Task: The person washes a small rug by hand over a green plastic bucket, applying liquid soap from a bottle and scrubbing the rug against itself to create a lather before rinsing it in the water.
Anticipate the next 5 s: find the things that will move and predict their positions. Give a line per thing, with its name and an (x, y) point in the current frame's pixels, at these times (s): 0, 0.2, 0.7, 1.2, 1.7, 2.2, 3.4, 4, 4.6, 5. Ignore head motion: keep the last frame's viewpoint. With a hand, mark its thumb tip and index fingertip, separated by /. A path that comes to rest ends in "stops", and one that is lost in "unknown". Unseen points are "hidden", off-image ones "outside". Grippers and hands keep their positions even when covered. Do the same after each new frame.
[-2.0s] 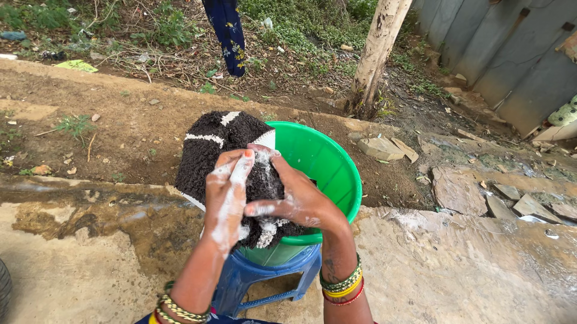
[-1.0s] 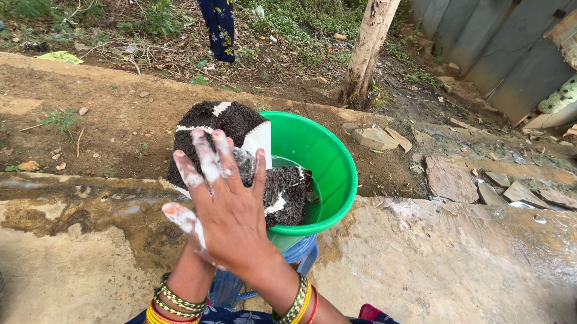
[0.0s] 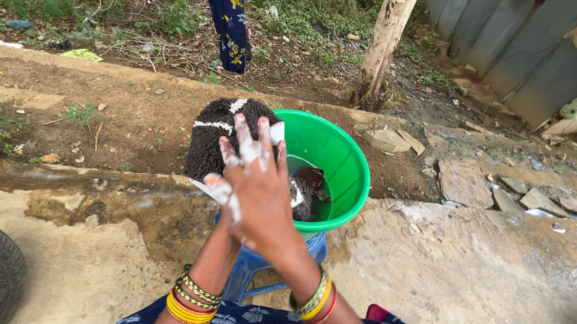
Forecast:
dark shaggy rug with white stripes: (242, 157) (244, 161) (246, 157) (254, 159) (258, 157) (247, 154) (247, 158) (244, 151) (251, 159) (252, 159)
left hand: (226, 163)/(248, 143) (255, 161)/(267, 152) (249, 150)/(264, 145) (240, 144)/(265, 158) (284, 161)/(273, 146) (226, 147)/(242, 150) (266, 170)/(272, 175) (254, 168)/(257, 180) (246, 151)/(249, 162) (251, 157)/(256, 159)
right hand: (213, 179)/(226, 141) (264, 146)/(251, 129) (203, 190)/(223, 132) (281, 143)/(261, 139) (301, 138)/(307, 128) (203, 188)/(241, 190) (279, 136)/(287, 150) (257, 151)/(267, 167) (232, 181)/(246, 197) (286, 141)/(284, 152)

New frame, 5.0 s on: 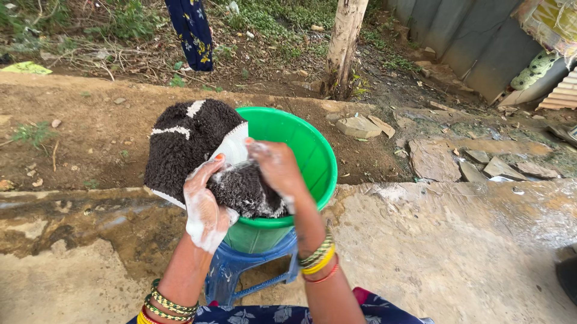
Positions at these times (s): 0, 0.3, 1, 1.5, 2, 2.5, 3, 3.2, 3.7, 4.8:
dark shaggy rug with white stripes: (216, 162) (221, 162) (222, 163) (212, 163) (206, 158) (209, 162) (207, 160) (204, 159) (204, 157) (198, 160)
left hand: (214, 161)/(220, 162) (195, 161)/(201, 159) (204, 144)/(191, 138) (211, 156)/(209, 149) (190, 148)/(192, 142) (224, 164)/(229, 156) (215, 151)/(225, 150) (214, 152)/(224, 146) (221, 153)/(235, 149) (203, 184)/(212, 155)
right hand: (249, 140)/(250, 152) (268, 181)/(269, 161) (257, 140)/(261, 153) (229, 159)/(237, 160) (197, 194)/(211, 195) (258, 160)/(256, 143) (200, 176)/(225, 167) (211, 167)/(226, 157) (192, 206)/(195, 159) (202, 168)/(214, 127)

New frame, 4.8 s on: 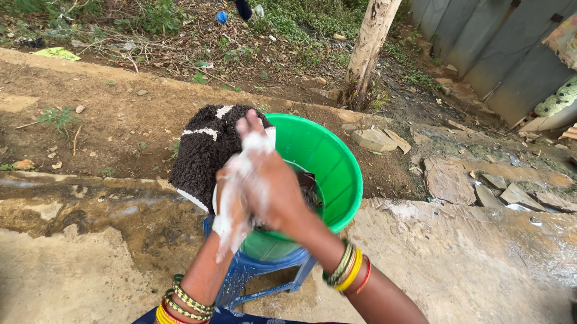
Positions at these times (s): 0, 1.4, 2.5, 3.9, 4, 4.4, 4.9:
left hand: (234, 184)/(244, 156) (221, 171)/(239, 156) (248, 162)/(258, 169) (237, 159)/(242, 164) (239, 160)/(246, 164) (257, 186)/(261, 170) (258, 182)/(260, 162)
right hand: (235, 169)/(247, 128) (216, 185)/(220, 146) (240, 190)/(247, 190) (207, 224)/(222, 214) (215, 214)/(222, 202) (257, 137)/(260, 134) (243, 212)/(239, 201)

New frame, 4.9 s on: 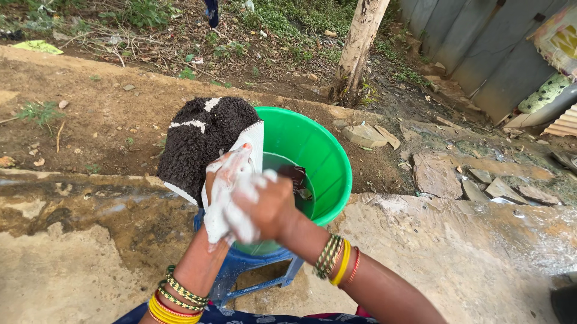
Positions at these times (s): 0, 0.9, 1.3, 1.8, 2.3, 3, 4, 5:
dark shaggy rug with white stripes: (221, 155) (242, 161) (229, 156) (229, 160) (223, 157) (234, 162) (240, 159) (220, 150)
left hand: (249, 175)/(251, 155) (260, 175)/(259, 155) (260, 159)/(254, 165) (245, 164)/(253, 158) (251, 171)/(255, 156) (255, 176)/(256, 149) (219, 162)/(212, 129) (178, 129)/(204, 111)
right hand: (234, 205)/(230, 194) (373, 175)/(325, 168) (269, 194)/(276, 185) (251, 154)/(257, 148) (247, 171)/(249, 156) (291, 154)/(282, 164) (264, 134)/(271, 118) (179, 204)/(190, 148)

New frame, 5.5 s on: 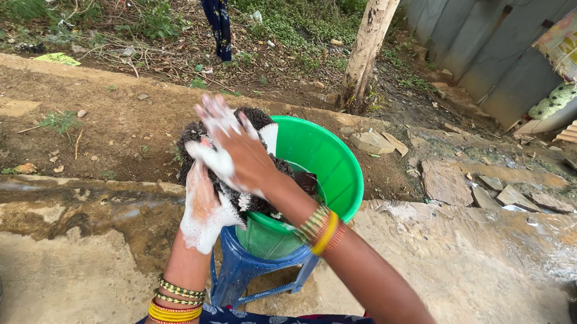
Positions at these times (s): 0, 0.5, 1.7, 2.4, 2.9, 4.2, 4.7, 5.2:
dark shaggy rug with white stripes: (236, 164) (238, 159) (244, 163) (234, 173) (236, 170) (241, 170) (246, 167) (250, 167)
left hand: (210, 158)/(213, 139) (194, 159)/(205, 144) (227, 144)/(244, 141) (286, 188)/(263, 149) (269, 165)/(260, 158) (236, 152)/(246, 157) (271, 184)/(260, 168) (227, 182)/(226, 171)
right hand: (197, 152)/(204, 108) (227, 215)/(233, 161) (223, 113)/(220, 106) (259, 156)/(275, 116) (289, 147)/(281, 149) (253, 176)/(255, 148) (290, 142)/(276, 153) (296, 174)/(291, 151)

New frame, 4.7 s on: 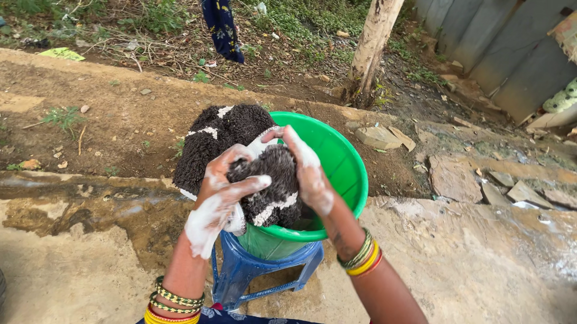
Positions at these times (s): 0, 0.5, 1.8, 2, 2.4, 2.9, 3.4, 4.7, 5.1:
dark shaggy rug with white stripes: (242, 167) (246, 166) (236, 165) (232, 166) (234, 167) (234, 160) (234, 157) (231, 164) (241, 165)
left hand: (268, 184)/(256, 167) (222, 183)/(220, 171) (231, 152)/(240, 154) (247, 161)/(254, 163) (243, 168)/(245, 163) (240, 165)/(242, 164) (235, 162)/(240, 166) (240, 163)/(243, 163) (229, 148)/(239, 159)
right hand: (287, 140)/(274, 151) (293, 174)/(289, 149) (227, 209)/(239, 199) (256, 168)/(267, 179) (254, 168)/(256, 175) (246, 175)/(253, 177) (239, 191)/(249, 196) (256, 168)/(254, 167) (269, 143)/(259, 138)

